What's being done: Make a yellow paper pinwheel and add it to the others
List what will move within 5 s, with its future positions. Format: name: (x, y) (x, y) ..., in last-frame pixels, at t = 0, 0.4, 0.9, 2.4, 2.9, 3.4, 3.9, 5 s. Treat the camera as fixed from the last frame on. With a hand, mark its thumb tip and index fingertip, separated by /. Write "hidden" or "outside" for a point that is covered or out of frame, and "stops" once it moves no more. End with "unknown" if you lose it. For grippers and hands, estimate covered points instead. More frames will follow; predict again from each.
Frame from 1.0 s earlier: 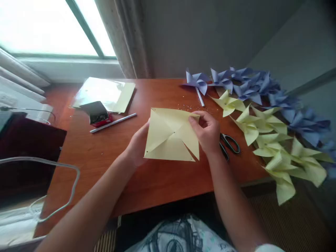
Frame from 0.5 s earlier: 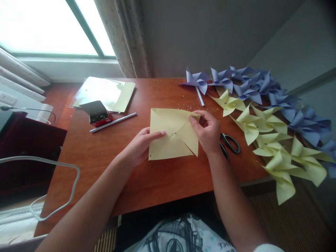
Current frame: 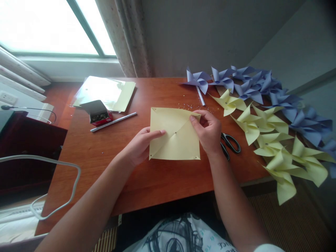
yellow paper pinwheel: (175, 134) (175, 134) (172, 130) (165, 124) (167, 124) (165, 125) (166, 126) (155, 119)
left hand: (168, 133)/(171, 130) (167, 133)/(171, 130) (165, 130)/(168, 126) (162, 124)/(170, 119) (175, 138)/(173, 122) (169, 131)/(169, 121) (170, 132)/(170, 121) (155, 121)/(152, 111)
right hand: (191, 117)/(191, 115) (190, 118)/(191, 116) (195, 120)/(194, 111) (175, 131)/(171, 132) (176, 128)/(173, 129) (174, 128)/(171, 129) (176, 128)/(174, 129) (163, 145)/(162, 150)

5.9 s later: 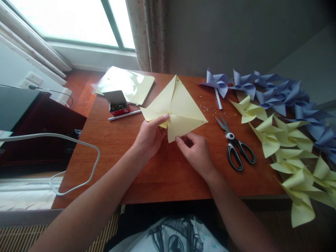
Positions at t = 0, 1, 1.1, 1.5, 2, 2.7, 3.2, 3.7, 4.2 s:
yellow paper pinwheel: (172, 114) (181, 126) (180, 126) (181, 126) (183, 126) stops
left hand: (171, 115)/(170, 104) (182, 127)/(181, 118) (182, 127)/(181, 118) (182, 131)/(181, 120) (187, 135)/(184, 126) (191, 136)/(187, 127) (193, 136)/(189, 126) (191, 134)/(186, 126) (190, 134)/(184, 127)
right hand: (176, 139)/(178, 146) (197, 140)/(191, 136) (195, 143)/(188, 139) (192, 143)/(191, 146) (188, 137)/(189, 140) (189, 135)/(193, 142) (190, 134)/(194, 142) (189, 135)/(192, 143) (188, 135)/(190, 142)

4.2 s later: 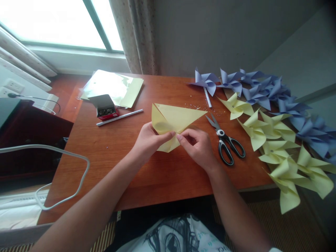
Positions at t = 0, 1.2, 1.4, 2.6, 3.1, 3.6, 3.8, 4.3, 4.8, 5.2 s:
yellow paper pinwheel: (173, 126) (174, 128) (171, 128) (169, 128) (170, 128) (173, 130) (174, 131) (173, 129) (180, 137) (182, 140)
left hand: (179, 134)/(174, 128) (176, 130)/(173, 125) (176, 132)/(173, 124) (178, 134)/(176, 126) (179, 135)/(175, 127) (176, 134)/(174, 127) (176, 134)/(175, 128) (176, 135)/(175, 129) (178, 144)/(179, 144) (176, 146)/(177, 148)
right hand: (178, 136)/(180, 143) (194, 129)/(192, 127) (186, 133)/(182, 132) (184, 134)/(175, 133) (187, 135)/(177, 134) (186, 132)/(185, 123) (190, 131)/(188, 124) (185, 133)/(181, 128) (185, 134)/(189, 115) (186, 133)/(188, 115)

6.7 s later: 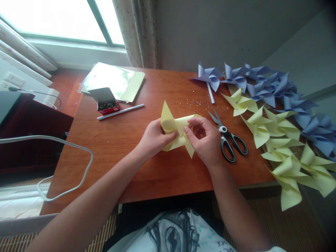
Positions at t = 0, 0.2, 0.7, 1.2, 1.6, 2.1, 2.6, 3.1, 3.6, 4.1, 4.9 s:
yellow paper pinwheel: (178, 130) (179, 130) (179, 130) (178, 128) (178, 128) (184, 132) (184, 132) (185, 133) (186, 134) (186, 134) (172, 122)
left hand: (181, 134)/(177, 131) (182, 134)/(179, 131) (186, 134)/(182, 128) (182, 132)/(178, 126) (182, 131)/(177, 125) (184, 136)/(184, 128) (184, 137)/(187, 126) (184, 139)/(188, 128) (184, 139)/(190, 130) (184, 139)/(189, 132) (176, 124)/(171, 124)
right hand: (186, 129)/(188, 122) (187, 128)/(187, 124) (187, 128)/(186, 128) (184, 130)/(185, 130) (188, 127)/(189, 128) (188, 137)/(187, 136) (186, 137)/(186, 133) (184, 139)/(186, 135) (186, 138)/(186, 133) (185, 141)/(188, 136) (182, 128)/(180, 129)

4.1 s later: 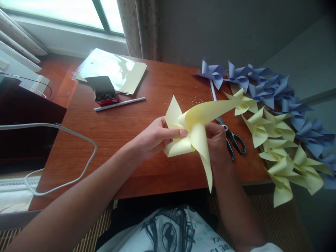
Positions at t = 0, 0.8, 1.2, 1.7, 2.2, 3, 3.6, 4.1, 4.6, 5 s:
yellow paper pinwheel: (191, 130) (175, 117) (177, 117) (177, 118) (181, 120) (190, 126) (197, 120) (211, 117) (207, 121) (199, 122)
metal thumbtack: hidden hidden hidden hidden (181, 119) (188, 126) (196, 120) (211, 116) (208, 121) (199, 121)
left hand: (189, 135)/(193, 128) (179, 120)/(174, 119) (182, 122)/(176, 121) (184, 123)/(177, 121) (183, 121)/(180, 115) (189, 128)/(191, 124) (170, 104)/(175, 113) (167, 108)/(167, 109) (168, 112)/(168, 111) (177, 110)/(177, 108)
right hand: (189, 137)/(191, 132) (185, 124)/(183, 124) (185, 123)/(183, 124) (185, 123)/(182, 124) (206, 115)/(202, 115) (188, 128)/(189, 129) (194, 122)/(195, 119) (213, 114)/(202, 116) (213, 116)/(194, 123) (197, 120)/(192, 118)

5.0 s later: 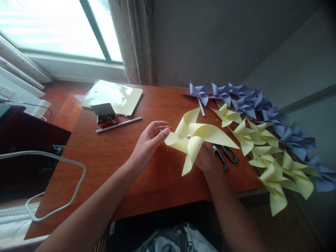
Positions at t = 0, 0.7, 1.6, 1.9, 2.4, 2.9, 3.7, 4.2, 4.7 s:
yellow paper pinwheel: (190, 137) (180, 146) (175, 146) (168, 141) (126, 105) (128, 107) (137, 110) (145, 120) (144, 120)
white paper stick: (119, 125) (119, 125) (119, 125) (119, 125) (119, 125) (136, 126) (165, 122) (171, 127) (169, 130)
metal thumbtack: (189, 137) (179, 147) hidden hidden hidden hidden hidden hidden hidden
left hand: (169, 129)/(169, 127) (176, 153)/(178, 144) (178, 156)/(175, 150) (172, 149)/(171, 140) (136, 113)/(133, 112) (139, 116)/(134, 114) (145, 117)/(144, 117) (149, 124)/(148, 122) (150, 124)/(148, 122)
right hand: (187, 136)/(183, 134) (181, 146)/(178, 147) (177, 148)/(177, 149) (175, 140)/(174, 142) (143, 129)/(137, 124) (143, 127)/(141, 126) (165, 125)/(165, 127) (170, 124)/(167, 120) (170, 124)/(166, 122)

